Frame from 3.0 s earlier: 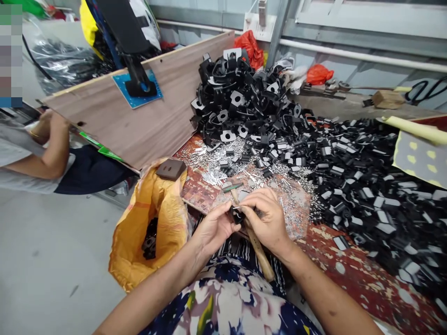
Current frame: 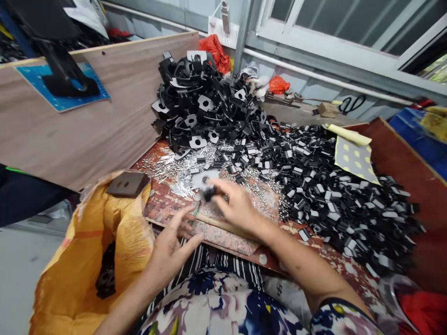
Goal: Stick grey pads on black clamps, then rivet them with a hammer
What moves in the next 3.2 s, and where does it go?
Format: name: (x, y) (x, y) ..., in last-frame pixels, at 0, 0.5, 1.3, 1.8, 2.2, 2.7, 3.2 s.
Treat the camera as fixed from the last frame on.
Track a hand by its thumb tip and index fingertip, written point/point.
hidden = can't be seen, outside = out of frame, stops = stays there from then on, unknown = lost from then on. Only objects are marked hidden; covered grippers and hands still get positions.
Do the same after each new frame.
black clamp with grey pad: (206, 184) (198, 203) (183, 239) (224, 235) (238, 256) (259, 269) (243, 257)
small black clip piece: hidden (267, 177) (231, 215) (229, 232) (239, 264) (257, 280) (239, 266)
right hand: (217, 193)/(206, 184) (270, 180)/(262, 174) (243, 214)/(233, 212) (235, 225)/(224, 222) (246, 255)/(232, 245) (259, 284)/(254, 267) (286, 254)/(279, 258)

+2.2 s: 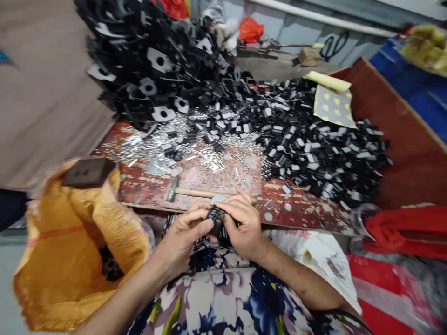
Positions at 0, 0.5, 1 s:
black clamp with grey pad: (217, 214) (240, 222) (225, 216)
small black clip piece: (218, 221) (239, 231) (222, 224)
left hand: (217, 221)/(219, 223) (240, 230)/(239, 236) (222, 223)/(215, 234)
right hand: (226, 212)/(209, 206) (242, 234)/(233, 220) (271, 207)/(265, 212)

